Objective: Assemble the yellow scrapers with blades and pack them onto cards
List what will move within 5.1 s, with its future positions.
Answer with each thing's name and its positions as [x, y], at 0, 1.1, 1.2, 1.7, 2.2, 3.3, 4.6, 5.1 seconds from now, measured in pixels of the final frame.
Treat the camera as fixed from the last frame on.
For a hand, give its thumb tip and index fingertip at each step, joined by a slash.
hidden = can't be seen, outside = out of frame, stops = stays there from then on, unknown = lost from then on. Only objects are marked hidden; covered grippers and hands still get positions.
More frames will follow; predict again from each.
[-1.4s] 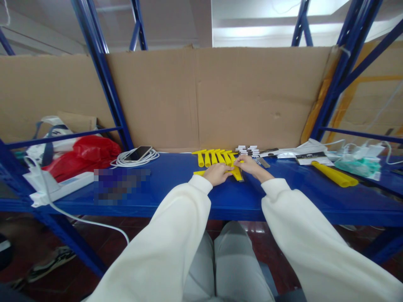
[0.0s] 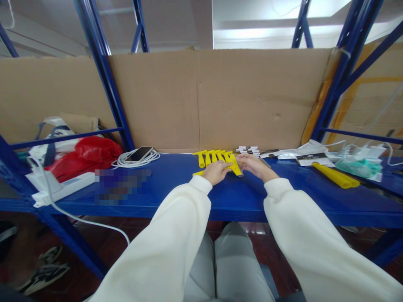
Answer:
yellow scraper with blade: [230, 166] [222, 164] [221, 164] [223, 167] [223, 167] [223, 167] [219, 160] [220, 162]
yellow blade clamp plate: [234, 165] hidden hidden hidden hidden hidden [223, 151] [224, 153]
left hand: [229, 168]/[231, 164] [220, 166]/[224, 157] [219, 166]/[223, 158] [220, 169]/[224, 162] [220, 170]/[225, 162] [220, 170]/[225, 162] [228, 159]/[225, 157] [229, 162]/[225, 159]
right hand: [234, 159]/[235, 158] [254, 158]/[252, 159] [261, 162]/[258, 162] [264, 166]/[258, 163] [261, 165]/[257, 166] [260, 164]/[257, 162] [230, 152]/[230, 154] [230, 156]/[231, 158]

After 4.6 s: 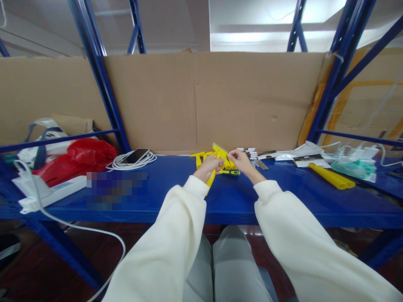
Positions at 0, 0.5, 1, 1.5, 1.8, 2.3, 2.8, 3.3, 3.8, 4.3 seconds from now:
yellow scraper with blade: [217, 162] [217, 164] [215, 165] [211, 169] [209, 172] stops
yellow blade clamp plate: [220, 154] [222, 155] [220, 156] [215, 157] [212, 158] stops
green and yellow screwdriver: [230, 172] [230, 172] [230, 172] [230, 172] [231, 171] [237, 157] stops
left hand: [225, 161]/[222, 160] [226, 164]/[223, 162] [224, 164]/[223, 162] [219, 164]/[217, 162] [217, 164]/[215, 162] [216, 164]/[213, 161] [218, 165]/[214, 162] stops
right hand: [227, 154]/[228, 156] [227, 158]/[229, 160] [226, 157]/[229, 154] [230, 161]/[231, 161] [230, 176]/[234, 172] [237, 148]/[239, 153] [245, 142]/[245, 149] [243, 143]/[245, 150] [240, 145]/[241, 147] [240, 144]/[241, 145]

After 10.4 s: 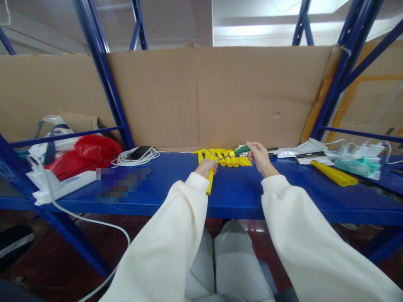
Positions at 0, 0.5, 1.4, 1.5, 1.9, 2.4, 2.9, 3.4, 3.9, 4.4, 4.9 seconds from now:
yellow scraper with blade: [211, 169] [211, 169] [212, 170] [212, 170] [212, 170] [212, 170] [213, 170] [211, 170] [212, 170] [214, 165] [222, 160]
yellow blade clamp plate: [212, 156] [212, 156] [213, 156] [213, 156] [213, 156] [213, 156] [215, 156] [213, 156] [213, 156] [213, 149] [223, 155]
green and yellow screwdriver: [237, 152] [236, 150] [237, 152] [237, 152] [238, 153] [238, 152] [239, 151] [240, 155] [232, 169] stops
left hand: [219, 163]/[217, 161] [219, 163]/[218, 161] [220, 163]/[218, 161] [220, 163]/[218, 161] [219, 163]/[218, 161] [220, 162]/[219, 160] [220, 163]/[220, 161] [218, 163]/[219, 160] [220, 163]/[219, 160] [220, 157]/[217, 148] [221, 162]/[226, 152]
right hand: [245, 140]/[250, 146] [244, 140]/[247, 145] [244, 140]/[249, 146] [244, 139]/[249, 146] [244, 140]/[248, 146] [245, 140]/[248, 148] [247, 139]/[250, 145] [246, 143]/[248, 149] [235, 166]/[239, 167] [251, 161]/[248, 160] [259, 164]/[256, 163]

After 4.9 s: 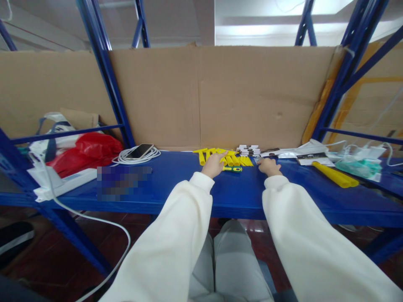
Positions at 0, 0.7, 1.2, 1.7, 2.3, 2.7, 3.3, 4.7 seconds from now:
left hand: [222, 162]/[227, 152] [222, 167]/[230, 160] stops
right hand: [259, 165]/[257, 163] [248, 163]/[247, 164] [234, 162]/[234, 163] [235, 162]/[234, 164] [234, 163]/[234, 163] [232, 163]/[235, 158] [232, 163]/[238, 159] [233, 163]/[235, 163]

